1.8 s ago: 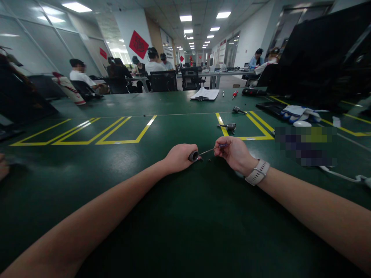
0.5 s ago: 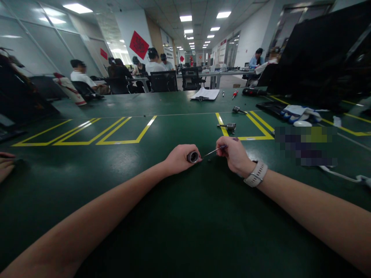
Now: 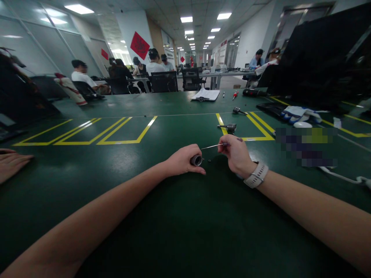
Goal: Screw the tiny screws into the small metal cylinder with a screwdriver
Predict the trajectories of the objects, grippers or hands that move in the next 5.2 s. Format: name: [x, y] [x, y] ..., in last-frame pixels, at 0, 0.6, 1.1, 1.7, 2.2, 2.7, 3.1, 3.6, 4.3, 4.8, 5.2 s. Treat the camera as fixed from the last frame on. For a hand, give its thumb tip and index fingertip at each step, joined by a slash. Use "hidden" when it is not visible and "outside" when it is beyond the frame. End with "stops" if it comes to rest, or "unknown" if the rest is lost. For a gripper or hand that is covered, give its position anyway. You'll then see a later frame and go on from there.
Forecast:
small metal cylinder: [196, 161] [198, 158] [198, 156] [195, 155] [196, 155] [191, 140] [191, 143] [193, 146] [194, 149] [194, 150] [190, 145]
purple-handled screwdriver: [221, 144] [221, 145] [219, 144] [217, 143] [223, 138] [228, 147] [227, 149] [221, 153] [215, 163] [213, 168] [224, 151]
tiny dark screw: [209, 161] [209, 161] [209, 161] [209, 161] [209, 161] [209, 159] [212, 164] [201, 147] hidden hidden hidden
left hand: [206, 176]/[199, 161] [201, 156]/[199, 150] [196, 151]/[195, 148] [196, 156]/[194, 152] [199, 161]/[200, 151] [193, 143]/[193, 137] [193, 145]/[192, 136] [197, 149]/[195, 138] [199, 150]/[198, 144] [198, 151]/[198, 145] [193, 145]/[192, 139]
right hand: [221, 141]/[222, 144] [215, 142]/[215, 145] [214, 141]/[213, 145] [212, 140]/[211, 142] [214, 135]/[215, 140] [220, 138]/[221, 149] [213, 143]/[218, 157] [214, 154]/[211, 155] [210, 164]/[202, 162] [208, 168]/[201, 167] [218, 149]/[210, 149]

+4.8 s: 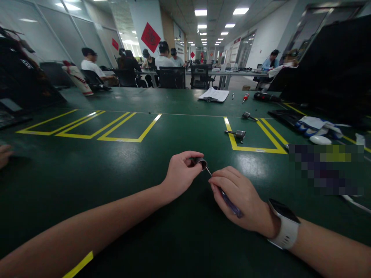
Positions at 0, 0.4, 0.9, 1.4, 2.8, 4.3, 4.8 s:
small metal cylinder: [200, 163] [195, 155] [198, 151] [200, 152] [202, 161] [195, 148] [200, 154]
purple-handled screwdriver: [221, 191] [236, 172] [233, 170] [237, 175] [230, 184] [234, 176] [234, 176]
tiny dark screw: [208, 168] [208, 168] [208, 170] [215, 176] hidden hidden hidden
tiny dark screw: [206, 168] [206, 168] [206, 168] [206, 168] hidden [212, 179] [204, 156]
left hand: [205, 164]/[205, 156] [199, 157]/[198, 149] [200, 156]/[197, 145] [201, 155]/[199, 147] [206, 161]/[207, 154] [194, 147]/[195, 142] [202, 156]/[198, 148]
right hand: [215, 189]/[207, 187] [229, 169]/[220, 166] [225, 164]/[218, 171] [225, 171]/[221, 181] [219, 179]/[209, 173] [221, 172]/[218, 183] [228, 171]/[216, 172]

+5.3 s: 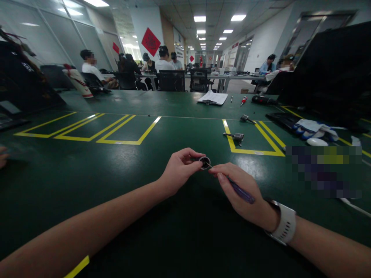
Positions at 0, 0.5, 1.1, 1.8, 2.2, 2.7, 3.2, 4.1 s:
small metal cylinder: [204, 163] [201, 165] [197, 157] [191, 160] [192, 166] [193, 168] [194, 171] [193, 171]
left hand: [206, 164]/[204, 159] [203, 163]/[203, 161] [197, 165]/[200, 151] [198, 167]/[193, 154] [203, 172]/[197, 167] [203, 170]/[196, 170] [203, 174]/[197, 174] [202, 173]/[197, 174]
right hand: [220, 178]/[209, 173] [218, 181]/[206, 174] [220, 176]/[211, 175] [217, 181]/[216, 181] [216, 186]/[210, 188] [216, 181]/[209, 184] [218, 182]/[210, 185] [220, 177]/[212, 181]

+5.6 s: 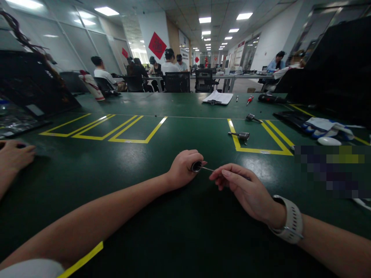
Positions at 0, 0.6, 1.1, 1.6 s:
right hand: [222, 172]/[215, 175] [220, 175]/[213, 178] [224, 167]/[218, 170] [229, 166]/[226, 173]

